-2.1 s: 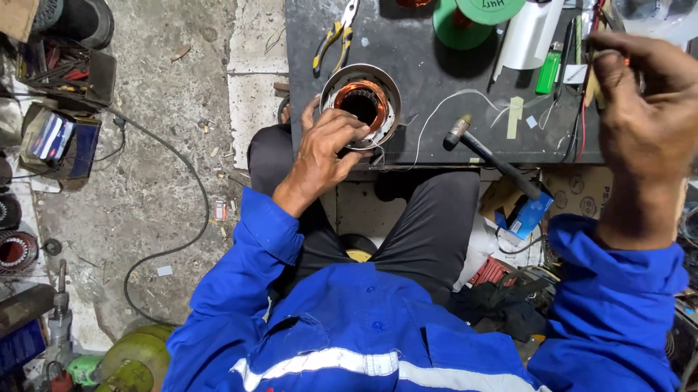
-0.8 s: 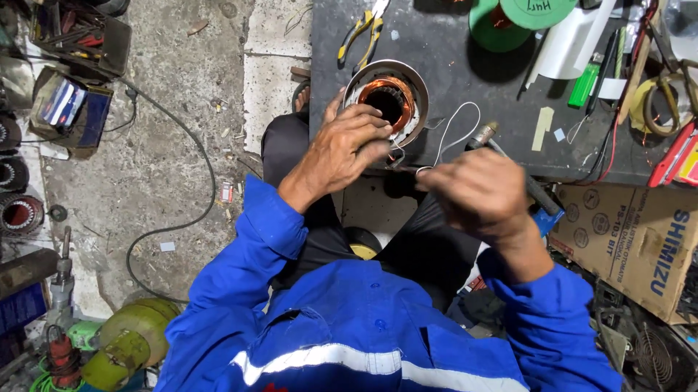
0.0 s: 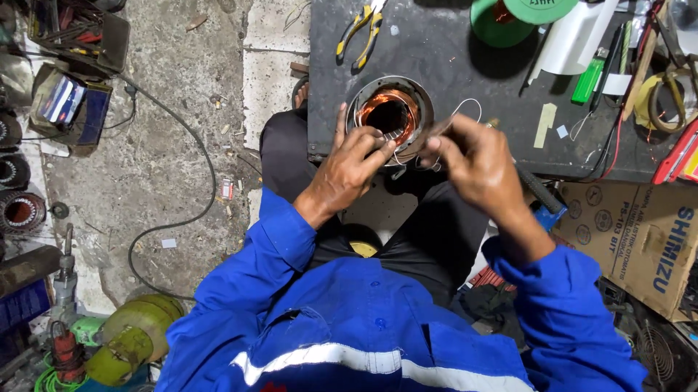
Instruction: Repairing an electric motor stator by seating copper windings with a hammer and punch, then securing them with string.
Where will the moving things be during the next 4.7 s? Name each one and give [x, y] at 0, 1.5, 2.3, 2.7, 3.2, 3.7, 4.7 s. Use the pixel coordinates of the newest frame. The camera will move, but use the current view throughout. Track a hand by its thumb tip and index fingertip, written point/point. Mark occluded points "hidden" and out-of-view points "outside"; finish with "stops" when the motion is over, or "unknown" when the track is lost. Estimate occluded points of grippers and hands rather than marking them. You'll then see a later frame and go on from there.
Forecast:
motor stator with copper windings in metal housing: [389, 118] [402, 130] [381, 103] [375, 94] [379, 103] stops
white binding string: [467, 101] [470, 98] [407, 154] [418, 161] [453, 110] [491, 126] [493, 126]
left hand: [385, 156]/[393, 146] [401, 173]/[413, 167] [377, 153]/[385, 136] [373, 152]/[369, 146] [371, 155]/[383, 130] [371, 156]/[383, 131] [361, 152]/[387, 139]
right hand: [423, 141]/[423, 144] [422, 206]/[421, 193] [403, 123]/[401, 110] [383, 109]/[389, 118] [510, 25]/[583, 51] outside [577, 71]/[601, 62]

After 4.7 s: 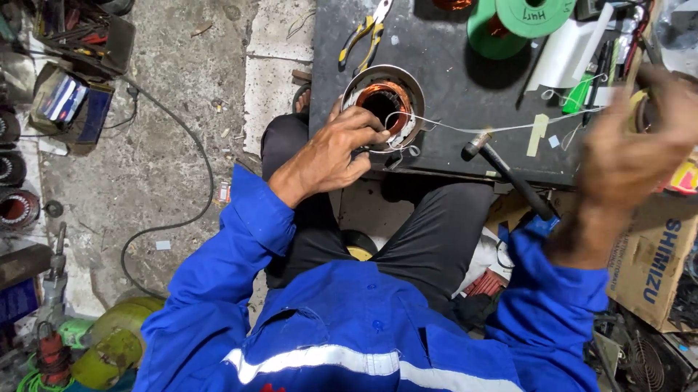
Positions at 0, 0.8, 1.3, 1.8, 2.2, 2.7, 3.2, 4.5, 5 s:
motor stator with copper windings in metal housing: [383, 109] [383, 107] [383, 107] [382, 106] [386, 95] [384, 105] stops
small hammer with black handle: [506, 173] [506, 173] hidden hidden hidden [493, 155] [507, 154] [466, 111] [432, 97]
white binding string: [491, 130] [454, 118] [422, 128] [437, 155] [423, 126] [461, 92] [453, 92] [448, 134] [462, 99]
left hand: [363, 153]/[388, 140] [375, 142]/[385, 138] [387, 147]/[382, 135] [381, 138]/[380, 133] [412, 139]/[419, 116] [416, 39]/[417, 56] [418, 30]/[412, 48] [441, 189]/[457, 185] [440, 180]/[439, 181]
right hand: [571, 78]/[593, 70] [532, 58]/[523, 73] [420, 131]/[450, 135] [440, 155]/[458, 168] [443, 116]/[457, 140] [485, 166]/[507, 167] [503, 167]/[503, 155] [471, 164]/[477, 99] [452, 149]/[431, 104]

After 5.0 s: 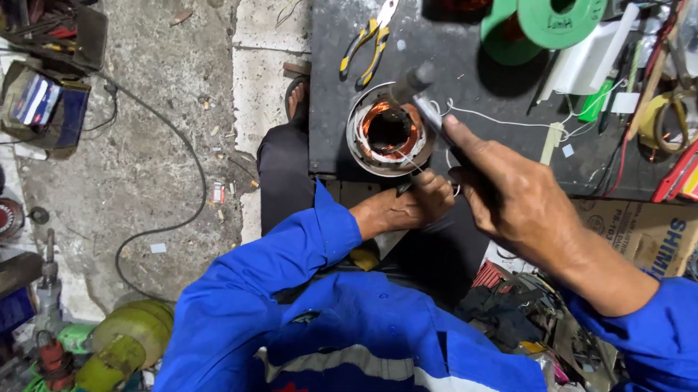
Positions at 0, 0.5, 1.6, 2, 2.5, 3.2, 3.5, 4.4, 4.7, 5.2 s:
small hammer with black handle: [445, 128] [430, 141] [444, 158] [450, 170] [452, 171] [451, 183] [510, 133] [517, 175] stops
white binding string: [469, 112] [465, 113] [470, 112] [472, 115] [474, 119] [477, 118] [453, 149] [464, 158] [484, 181] [482, 177]
left hand: [446, 198]/[444, 198] [432, 181]/[438, 187] [433, 189]/[433, 191] [433, 193]/[432, 194] [440, 191]/[433, 196] [434, 184]/[432, 187] [441, 190]/[436, 194] [465, 245]/[455, 247] [444, 260]/[443, 254] [391, 161]/[397, 144]
right hand: [467, 184]/[446, 138] [476, 188]/[434, 130] [485, 194]/[455, 153] [478, 186]/[451, 170] [487, 181]/[458, 172] [478, 203]/[450, 186] [517, 160]/[518, 129] [442, 184]/[440, 173] [420, 177]/[409, 174] [421, 181]/[411, 177]

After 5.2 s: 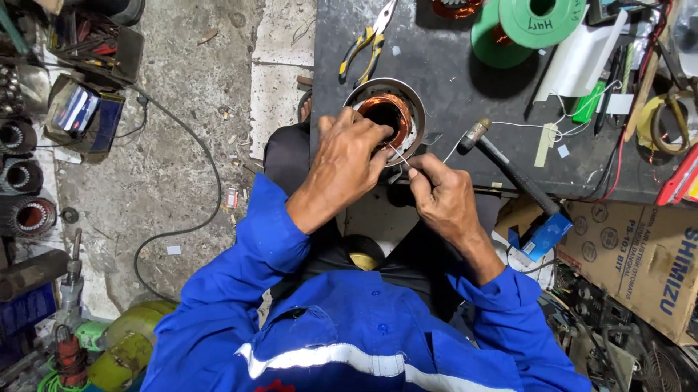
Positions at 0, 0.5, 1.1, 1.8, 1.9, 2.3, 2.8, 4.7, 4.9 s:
motor stator with copper windings in metal housing: [383, 121] [380, 122] [383, 119] [378, 119] [379, 119] [379, 119] [380, 121] [388, 139] [389, 142]
small hammer with black handle: [508, 168] [508, 168] [508, 168] [497, 158] [496, 155] [524, 150] [448, 68] stops
white binding string: [452, 150] [449, 155] [445, 152] [456, 153] [456, 153] [456, 153] [456, 153] [507, 129] [504, 139]
left hand: [385, 152]/[390, 136] [390, 154]/[389, 147] [394, 169]/[393, 144] [381, 168]/[384, 150] [382, 168]/[385, 150] [382, 168]/[385, 152] [381, 170]/[380, 156] [393, 212]/[392, 168] [389, 197]/[392, 173]
right hand: [413, 171]/[404, 168] [411, 172]/[404, 166] [407, 173]/[401, 167] [484, 158]/[487, 148] [491, 166]/[503, 153] [526, 165]/[528, 158] [455, 61]/[447, 63] outside unknown

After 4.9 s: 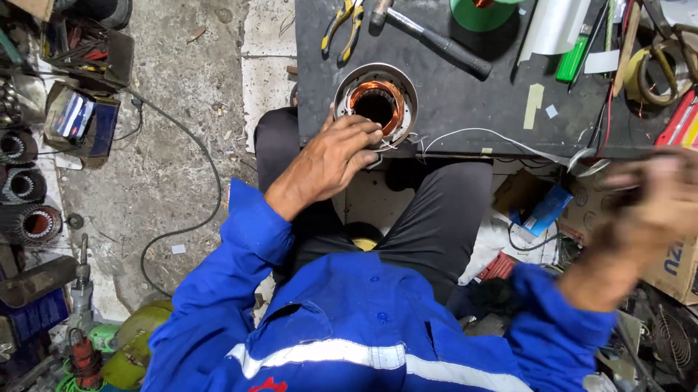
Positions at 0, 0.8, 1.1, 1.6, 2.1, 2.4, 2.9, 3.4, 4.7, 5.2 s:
white binding string: [492, 102] [452, 174] [408, 163] [413, 148] [379, 139] [368, 138] [351, 131] [367, 144] [520, 91] [500, 85]
left hand: [378, 160]/[381, 138] [369, 141]/[376, 141] [380, 163]/[378, 140] [374, 154]/[376, 141] [375, 153]/[375, 141] [374, 153]/[374, 141] [369, 149]/[374, 134] [372, 150]/[360, 144] [372, 151]/[375, 139] [373, 152]/[375, 140]

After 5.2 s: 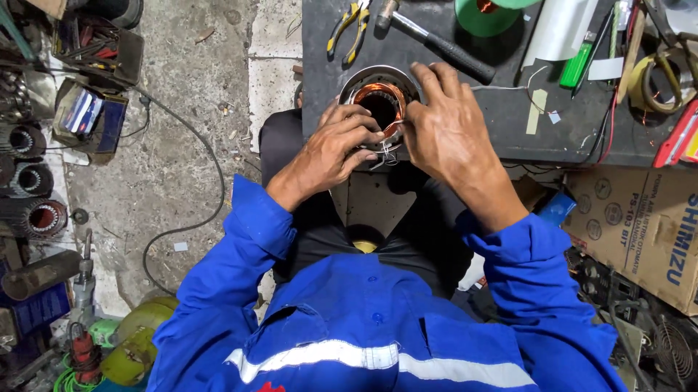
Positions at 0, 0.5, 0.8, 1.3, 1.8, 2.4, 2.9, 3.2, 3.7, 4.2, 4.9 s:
motor stator with copper windings in metal housing: [381, 109] [382, 109] [380, 108] [381, 108] [379, 109] [378, 109] [380, 109] [381, 108] [381, 107] [377, 113] [389, 94]
white binding string: [502, 88] [481, 112] [496, 94] [478, 82] [500, 74] [426, 73] [502, 84] [458, 102] [460, 118] [458, 117] [454, 113]
left hand: [376, 154]/[378, 142] [365, 146]/[379, 143] [355, 146]/[376, 144] [358, 145]/[379, 141] [358, 146]/[377, 143] [366, 143]/[374, 144] [385, 147]/[378, 140] [381, 143]/[379, 140] [379, 134]/[381, 134] [404, 180]/[385, 134] [386, 145]/[390, 126]
right hand: [400, 121]/[415, 111] [549, 67]/[561, 55] [402, 118]/[414, 110] [591, 24]/[606, 25] [407, 103]/[417, 102] [438, 59]/[437, 67] [425, 94]/[431, 105] [462, 143]/[457, 152] [484, 168]/[477, 178] [484, 169]/[480, 174] [487, 164]/[478, 169]

